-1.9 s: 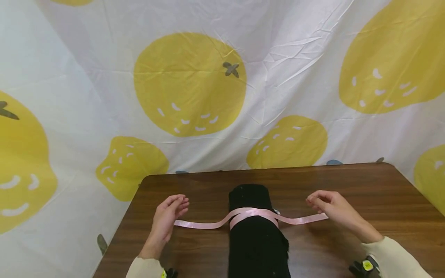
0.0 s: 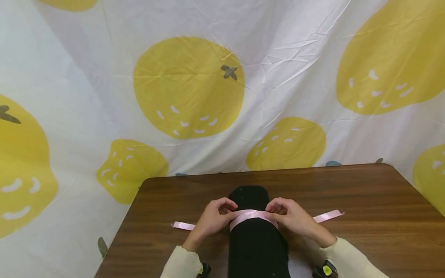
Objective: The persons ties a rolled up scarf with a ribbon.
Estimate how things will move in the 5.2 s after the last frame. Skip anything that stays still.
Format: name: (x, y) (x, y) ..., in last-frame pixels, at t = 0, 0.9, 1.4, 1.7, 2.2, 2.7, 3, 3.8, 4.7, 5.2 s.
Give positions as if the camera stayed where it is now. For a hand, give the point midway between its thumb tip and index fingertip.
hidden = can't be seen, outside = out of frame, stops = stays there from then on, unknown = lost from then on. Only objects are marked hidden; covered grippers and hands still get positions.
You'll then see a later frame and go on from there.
left hand: (240, 207) (240, 209) (236, 212) (234, 213) (232, 215) (229, 217) (228, 217) (228, 220) (231, 218) (231, 216)
right hand: (266, 210) (269, 212) (270, 216) (272, 217) (274, 218) (277, 218) (281, 219) (281, 220) (276, 221) (276, 217)

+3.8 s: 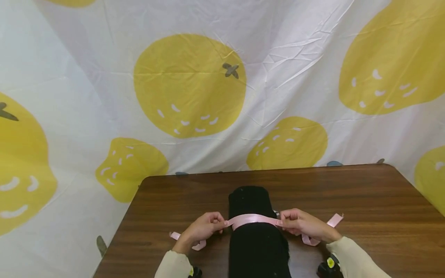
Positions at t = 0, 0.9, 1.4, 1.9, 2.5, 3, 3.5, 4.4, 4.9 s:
left hand: (228, 220) (231, 218) (231, 216) (229, 213) (229, 211) (229, 211) (225, 203) (224, 198) (230, 198)
right hand: (282, 220) (277, 221) (277, 218) (277, 216) (277, 211) (277, 209) (278, 201) (274, 195) (270, 196)

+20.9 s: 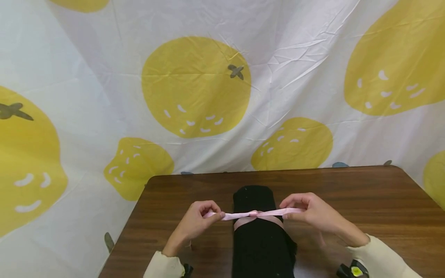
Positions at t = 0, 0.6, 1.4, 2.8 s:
right hand: (281, 208) (284, 209) (288, 211) (297, 214)

